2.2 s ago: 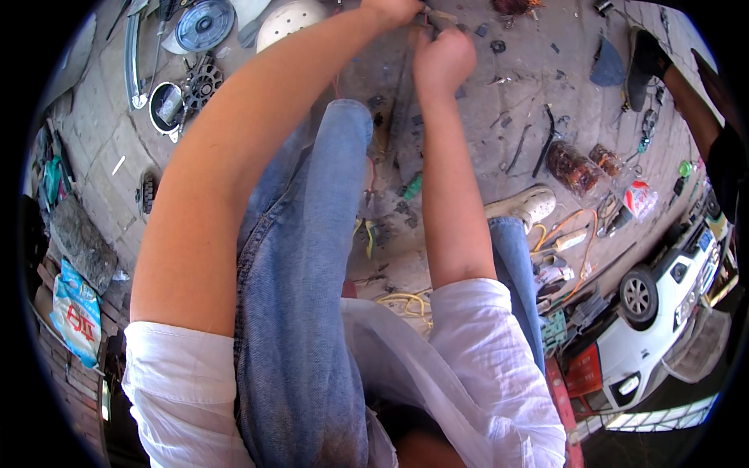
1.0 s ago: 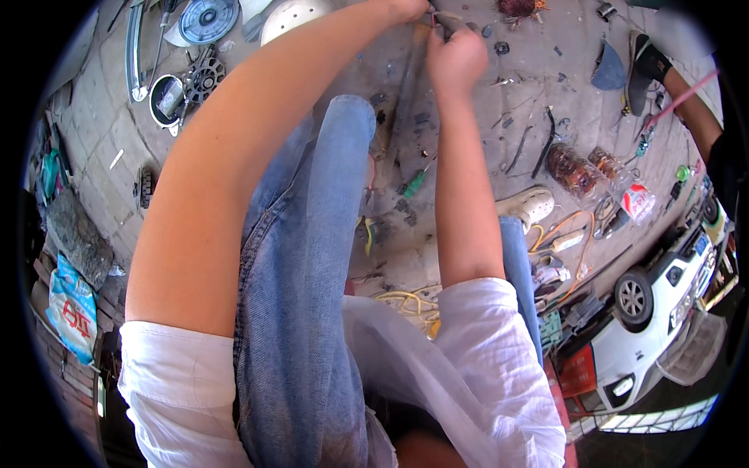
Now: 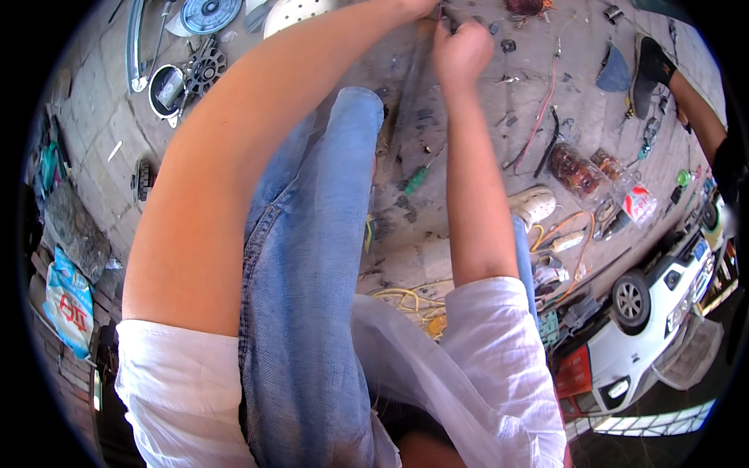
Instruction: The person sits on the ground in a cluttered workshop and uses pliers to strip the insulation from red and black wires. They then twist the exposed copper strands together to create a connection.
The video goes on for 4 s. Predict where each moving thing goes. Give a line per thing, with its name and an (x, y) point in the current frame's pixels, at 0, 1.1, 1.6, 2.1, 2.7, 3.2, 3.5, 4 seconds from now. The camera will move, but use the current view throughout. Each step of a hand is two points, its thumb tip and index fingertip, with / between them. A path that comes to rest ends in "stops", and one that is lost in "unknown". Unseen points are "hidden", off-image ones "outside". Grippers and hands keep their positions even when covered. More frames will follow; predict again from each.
right hand: (446, 21)/(451, 18) (443, 17)/(448, 9) (442, 17)/(448, 10) (442, 22)/(446, 12) (432, 29)/(442, 23) (433, 27)/(441, 18) (435, 27)/(441, 17) (440, 26)/(443, 15)

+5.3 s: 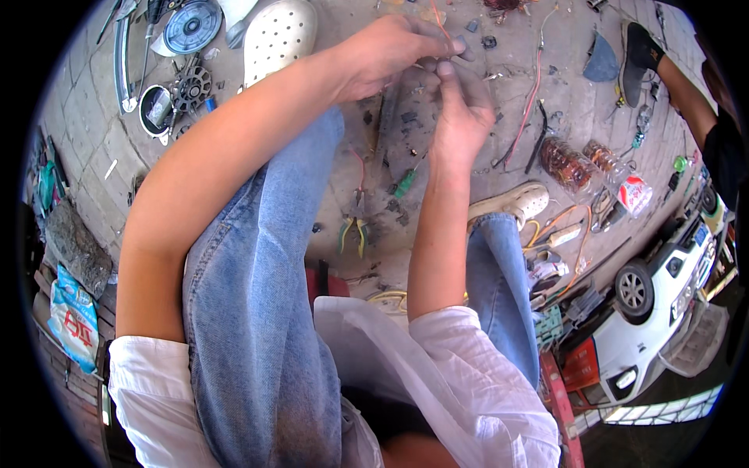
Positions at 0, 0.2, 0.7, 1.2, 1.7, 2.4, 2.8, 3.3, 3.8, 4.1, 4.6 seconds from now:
orange and pink wire: (445, 37) (455, 49) (445, 75) (435, 66) (338, 108) (346, 53) (400, 61) (417, 69) (403, 71) (405, 71) (403, 61)
left hand: (456, 50)/(458, 57) (455, 32)/(463, 44) outside/(413, 10) outside/(420, 8) outside/(332, 15) outside outside (393, 57)/(396, 50) (386, 65)/(383, 63) (392, 65)/(389, 64) (408, 68)/(412, 68)
right hand: (445, 65)/(444, 65) (466, 65)/(458, 66) (505, 110)/(498, 107) (511, 107)/(500, 100) (415, 132)/(412, 145) (352, 92)/(373, 57) (396, 84)/(398, 76) (423, 82)/(418, 69) (418, 88)/(407, 78) (418, 89)/(409, 83) (432, 101)/(415, 94)

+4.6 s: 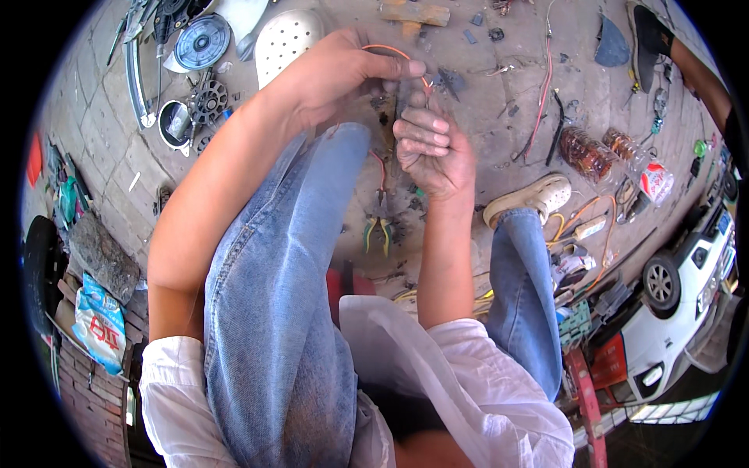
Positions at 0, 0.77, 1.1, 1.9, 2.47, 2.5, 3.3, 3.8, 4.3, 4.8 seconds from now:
orange and pink wire: (410, 61) (410, 6) (413, 9) (418, 16) (418, 16) (419, 17) (417, 15) (422, 19) (419, 14) (421, 13)
small dark metal blade: (449, 83) (448, 79) (450, 83) (424, 35) (420, 39) (420, 39) (420, 34) (421, 50) (420, 37) (419, 33)
left hand: (416, 68)/(420, 67) (403, 7)/(401, 5) (409, 2)/(401, 0) (409, 2)/(399, 1) (409, 0)/(395, 1) (410, 1)/(396, 1) outside stops
right hand: (442, 99)/(425, 92) (447, 86)/(460, 84) (446, 86)/(459, 84) (414, 31)/(426, 27) (409, 30)/(421, 25) (409, 30)/(421, 25) (408, 30)/(418, 27) (409, 47)/(421, 33) (407, 28)/(420, 21) (408, 27)/(417, 21)

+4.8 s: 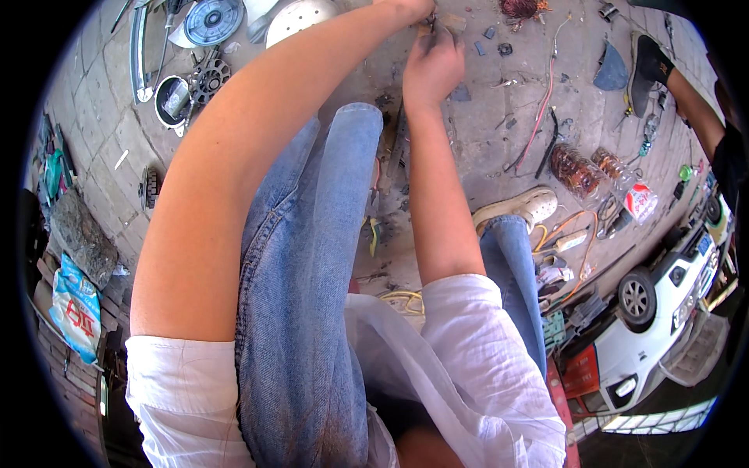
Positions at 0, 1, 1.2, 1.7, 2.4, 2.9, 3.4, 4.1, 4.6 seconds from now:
orange and pink wire: (433, 19) (431, 18) (433, 17) (433, 18) (433, 20) (433, 19) (436, 19) (453, 44) hidden
small dark metal blade: (432, 39) (438, 60) (446, 57) (443, 52) (442, 42) (440, 35) (437, 33) (480, 97) hidden
left hand: (419, 3)/(411, 2) (424, 5)/(414, 4) (422, 3)/(410, 2) (420, 4)/(411, 3) (418, 1)/outside (419, 0)/outside (419, 2)/(412, 0) (458, 57)/(458, 54) (478, 91)/(477, 86)
right hand: (423, 31)/(432, 27) (440, 72)/(455, 66) (438, 56)/(452, 53) (440, 50)/(451, 51) (435, 37)/(442, 32) (430, 31)/(439, 29) (420, 31)/(437, 39) (463, 80)/(476, 74) (494, 119)/(491, 105)

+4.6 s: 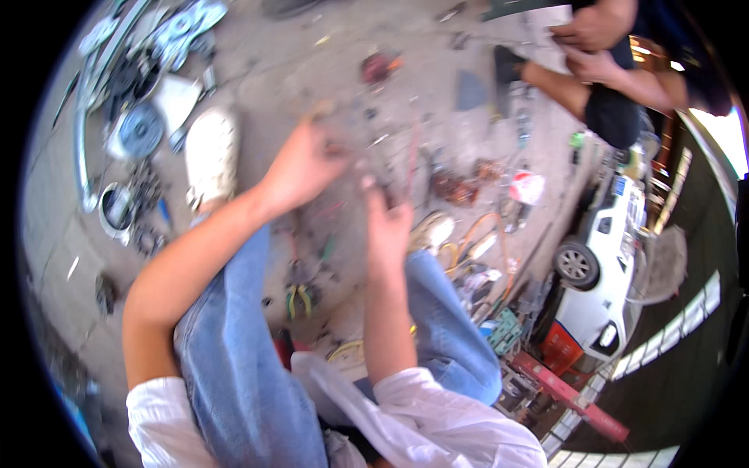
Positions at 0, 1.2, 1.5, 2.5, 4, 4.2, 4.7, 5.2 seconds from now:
orange and pink wire: hidden (533, 349) (560, 317) (588, 320) (593, 365) (596, 375) (590, 379) (593, 364)
small dark metal blade: hidden (539, 355) (565, 324) (597, 329) hidden hidden hidden hidden
left hand: (352, 162)/(350, 158) (544, 355)/(494, 346) (568, 323)/(530, 320) (584, 318)/(559, 319) (593, 371)/(554, 388) (604, 385)/(552, 412) (599, 369)/(551, 401) (595, 372)/(559, 373)
right hand: (367, 179)/(364, 168) (531, 359)/(549, 345) (564, 327)/(558, 309) (597, 333)/(599, 321) (604, 355)/(579, 370) (616, 338)/(595, 351) (583, 384)/(604, 377) (595, 369)/(596, 356)

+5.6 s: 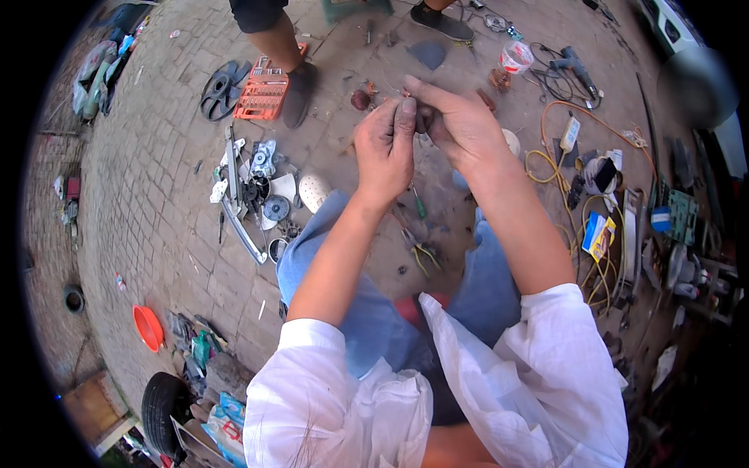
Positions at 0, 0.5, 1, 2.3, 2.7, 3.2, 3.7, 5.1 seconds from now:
orange and pink wire: (408, 96) (453, 144) (403, 115) (395, 126) (392, 130) (315, 134) (354, 152) hidden
small dark metal blade: hidden hidden (450, 105) (429, 125) (421, 127) (410, 141) (431, 183) (431, 151)
left hand: (412, 101)/(418, 123) (445, 163)/(442, 164) (400, 133)/(402, 121) (390, 150)/(391, 135) (389, 155)/(391, 139) (314, 142)/(316, 141) (352, 157)/(352, 153) (328, 160)/(324, 162)
right hand: (413, 81)/(405, 86) (445, 52)/(439, 61) (408, 109)/(409, 95) (403, 131)/(402, 122) (397, 135)/(399, 127) (397, 146)/(400, 144) (425, 184)/(429, 181) (422, 152)/(425, 152)

